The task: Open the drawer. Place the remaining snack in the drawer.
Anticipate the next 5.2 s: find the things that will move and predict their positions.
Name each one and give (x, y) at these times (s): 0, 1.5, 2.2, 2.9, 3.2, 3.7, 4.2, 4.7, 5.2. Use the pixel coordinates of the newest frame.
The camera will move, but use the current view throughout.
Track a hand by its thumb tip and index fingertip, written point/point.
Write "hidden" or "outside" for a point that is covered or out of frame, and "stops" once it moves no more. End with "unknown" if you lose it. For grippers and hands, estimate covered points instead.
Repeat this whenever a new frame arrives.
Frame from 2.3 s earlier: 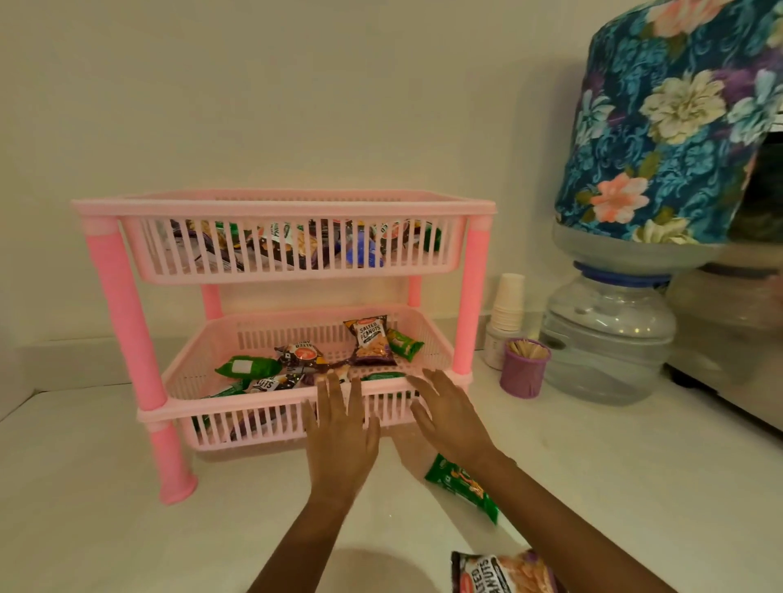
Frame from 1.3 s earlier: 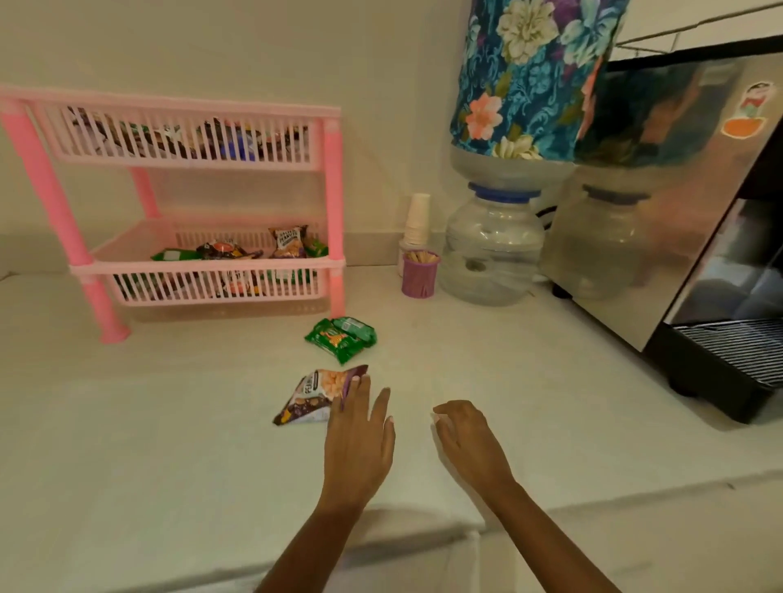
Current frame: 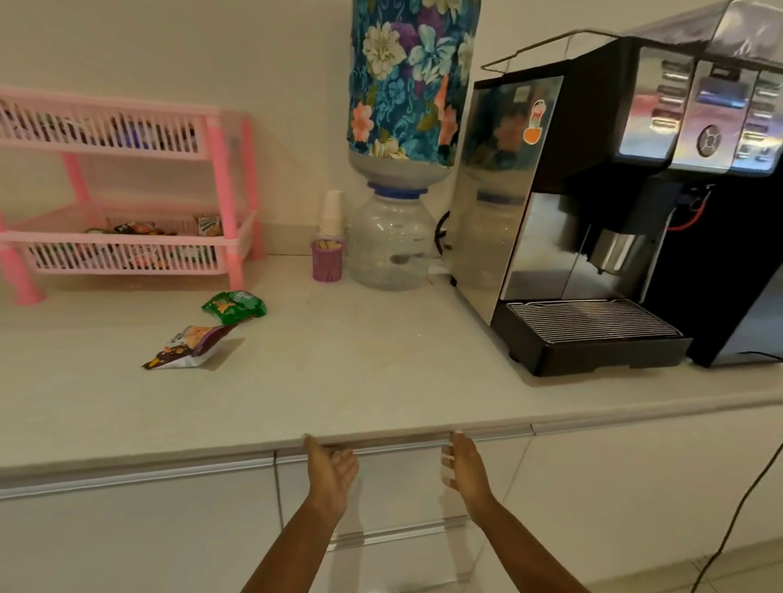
salted peanuts packet: (190, 346) (190, 346) (190, 346) (190, 346) (190, 346) (190, 346) (190, 346) (198, 349) (312, 392)
white drawer with silver handle: (401, 479) (430, 575) (437, 586) (433, 516) stops
left hand: (309, 435)/(335, 446) outside outside (201, 511)/(201, 488) (182, 429)/(164, 403) (205, 405)/(182, 387) (205, 390)/(186, 374) (202, 393)/(188, 377) (203, 396)/(196, 382)
right hand: (454, 431)/(440, 440) (554, 571)/(550, 574) outside (307, 489)/(321, 529) (262, 410)/(278, 439) (258, 404)/(270, 381) (199, 362)/(219, 319) (212, 344)/(217, 327) (335, 378)/(333, 371)

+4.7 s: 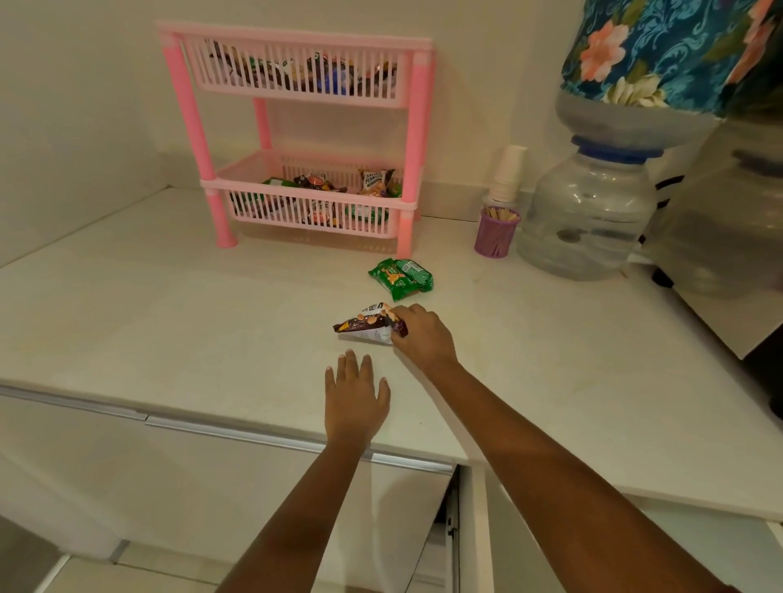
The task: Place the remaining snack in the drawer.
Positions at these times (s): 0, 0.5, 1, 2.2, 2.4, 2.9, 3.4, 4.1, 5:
salted peanuts packet: (373, 324) (517, 416) (589, 581) (586, 549) stops
green snack packet with orange print: (395, 279) (395, 279) (395, 279) (395, 279) (395, 279) (395, 279) (393, 274) (500, 354) (495, 569)
left hand: (380, 376)/(364, 353) (383, 382)/(372, 362) (438, 392)/(428, 376) (433, 399)/(431, 389) (419, 372)/(416, 363) (396, 328)/(390, 312) (397, 325)/(391, 307) (404, 352)/(401, 343) (427, 371)/(427, 362)
right hand: (392, 325)/(396, 304) (557, 413)/(551, 400) (614, 554)/(596, 539) (550, 464)/(535, 462) (491, 384)/(478, 369) (398, 297)/(405, 271) (401, 291)/(387, 276) (497, 372)/(500, 352) (520, 575)/(492, 528)

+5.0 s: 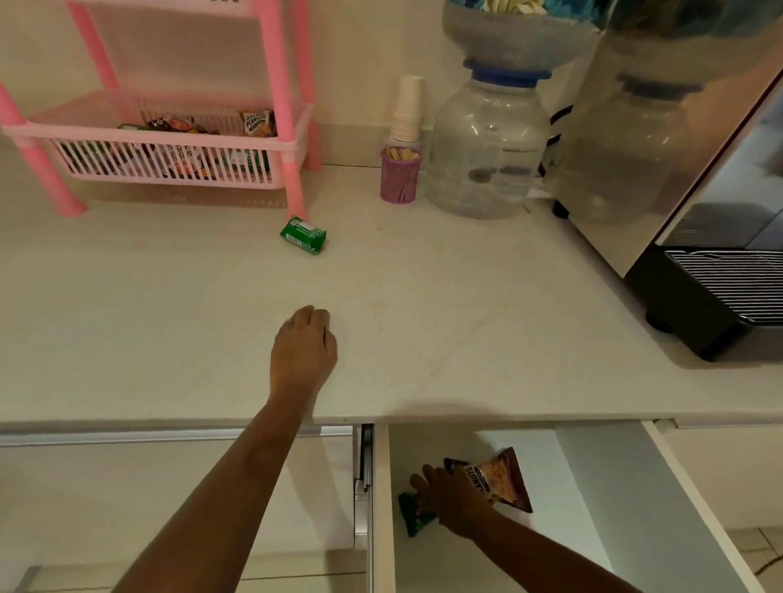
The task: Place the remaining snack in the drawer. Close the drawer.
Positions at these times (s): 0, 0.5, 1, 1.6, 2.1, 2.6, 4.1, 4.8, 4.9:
green snack packet with orange print: (416, 511) (443, 509) stops
small green snack packet: (303, 235) (303, 235) (303, 235) (299, 228) (317, 242) (414, 346) (491, 552) stops
left hand: (319, 329)/(321, 320) (320, 328)/(322, 321) (317, 312)/(308, 292) (303, 279)/(287, 257) (300, 282)/(287, 260) (353, 323)/(334, 297) (398, 367)/(386, 342) (474, 557)/(434, 486) (490, 592)/(445, 515)
right hand: (440, 511)/(412, 474) (440, 504)/(427, 493) (375, 302)/(365, 303) (302, 232)/(308, 207) (320, 254)/(323, 233) (421, 368)/(418, 343) (545, 522)/(524, 507) outside outside

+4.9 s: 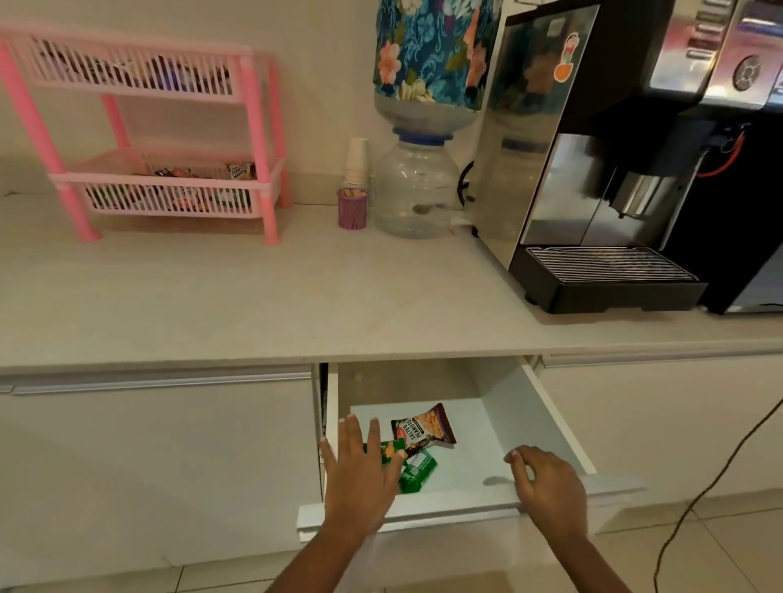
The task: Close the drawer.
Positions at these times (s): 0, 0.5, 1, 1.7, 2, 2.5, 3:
white drawer with silver handle: (467, 514) (458, 497) (444, 445) (435, 400) (433, 390) (432, 386) (433, 383)
left hand: (397, 446)/(371, 410) (423, 453)/(398, 403) (431, 434)/(399, 373) (412, 387)/(388, 338) (412, 371)/(391, 346) (386, 392)/(393, 364) (403, 364)/(389, 355)
right hand: (519, 456)/(507, 466) (486, 487)/(481, 431) (460, 435)/(471, 356) (445, 387)/(448, 333) (438, 374)/(445, 333) (437, 389)/(452, 360) (430, 364)/(437, 348)

